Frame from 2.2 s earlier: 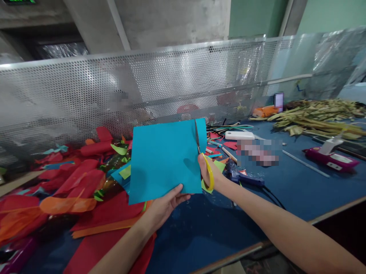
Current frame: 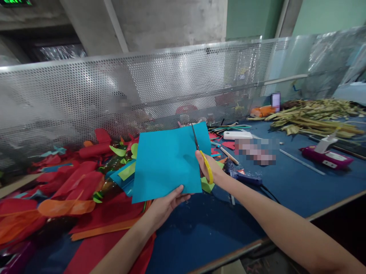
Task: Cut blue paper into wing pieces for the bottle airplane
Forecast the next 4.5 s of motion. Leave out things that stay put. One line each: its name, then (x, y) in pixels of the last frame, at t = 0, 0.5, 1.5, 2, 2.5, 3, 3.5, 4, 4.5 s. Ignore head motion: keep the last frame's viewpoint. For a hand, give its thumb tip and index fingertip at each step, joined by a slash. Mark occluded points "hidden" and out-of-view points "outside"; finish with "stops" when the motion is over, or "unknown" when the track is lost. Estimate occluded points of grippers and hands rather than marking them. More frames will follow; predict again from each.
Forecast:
left hand: (184, 185)/(186, 175) (184, 185)/(184, 175) (184, 185)/(186, 179) (183, 185)/(185, 183) (183, 185)/(185, 179) (184, 186)/(185, 184) stops

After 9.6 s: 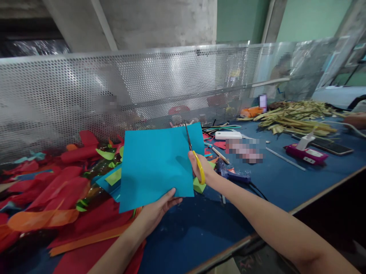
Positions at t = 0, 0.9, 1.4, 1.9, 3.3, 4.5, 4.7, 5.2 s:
blue paper sheet: (160, 165) (159, 165) (159, 165) (160, 165) (169, 164) (157, 177) stops
yellow-handled scissors: (193, 151) (193, 152) (193, 151) (193, 151) (193, 151) (180, 171) (182, 170) (183, 168)
left hand: (176, 189)/(176, 184) (176, 187)/(176, 177) (176, 188)/(176, 179) (177, 188)/(177, 181) (177, 208)/(195, 218) (159, 150)/(159, 150) (161, 146)/(162, 148) (163, 147)/(164, 149)
right hand: (185, 151)/(190, 165) (185, 151)/(190, 165) (185, 151)/(190, 165) (184, 151)/(190, 165) (186, 151)/(191, 163) (175, 181)/(180, 184) (176, 178)/(180, 184) (174, 176)/(179, 181)

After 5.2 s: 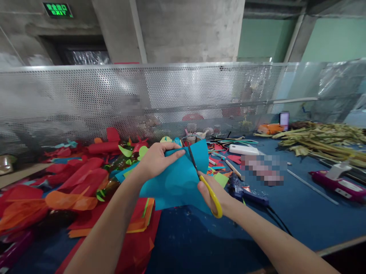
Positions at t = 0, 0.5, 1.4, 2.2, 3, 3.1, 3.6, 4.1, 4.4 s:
blue paper sheet: (176, 180) (176, 180) (176, 180) (176, 178) (173, 199) (174, 197) (175, 200) stops
right hand: (191, 181)/(194, 188) (190, 181)/(192, 186) (196, 181)/(196, 187) (193, 182)/(197, 187) (189, 174)/(198, 187) (189, 173)/(197, 187) (191, 177)/(198, 186) stops

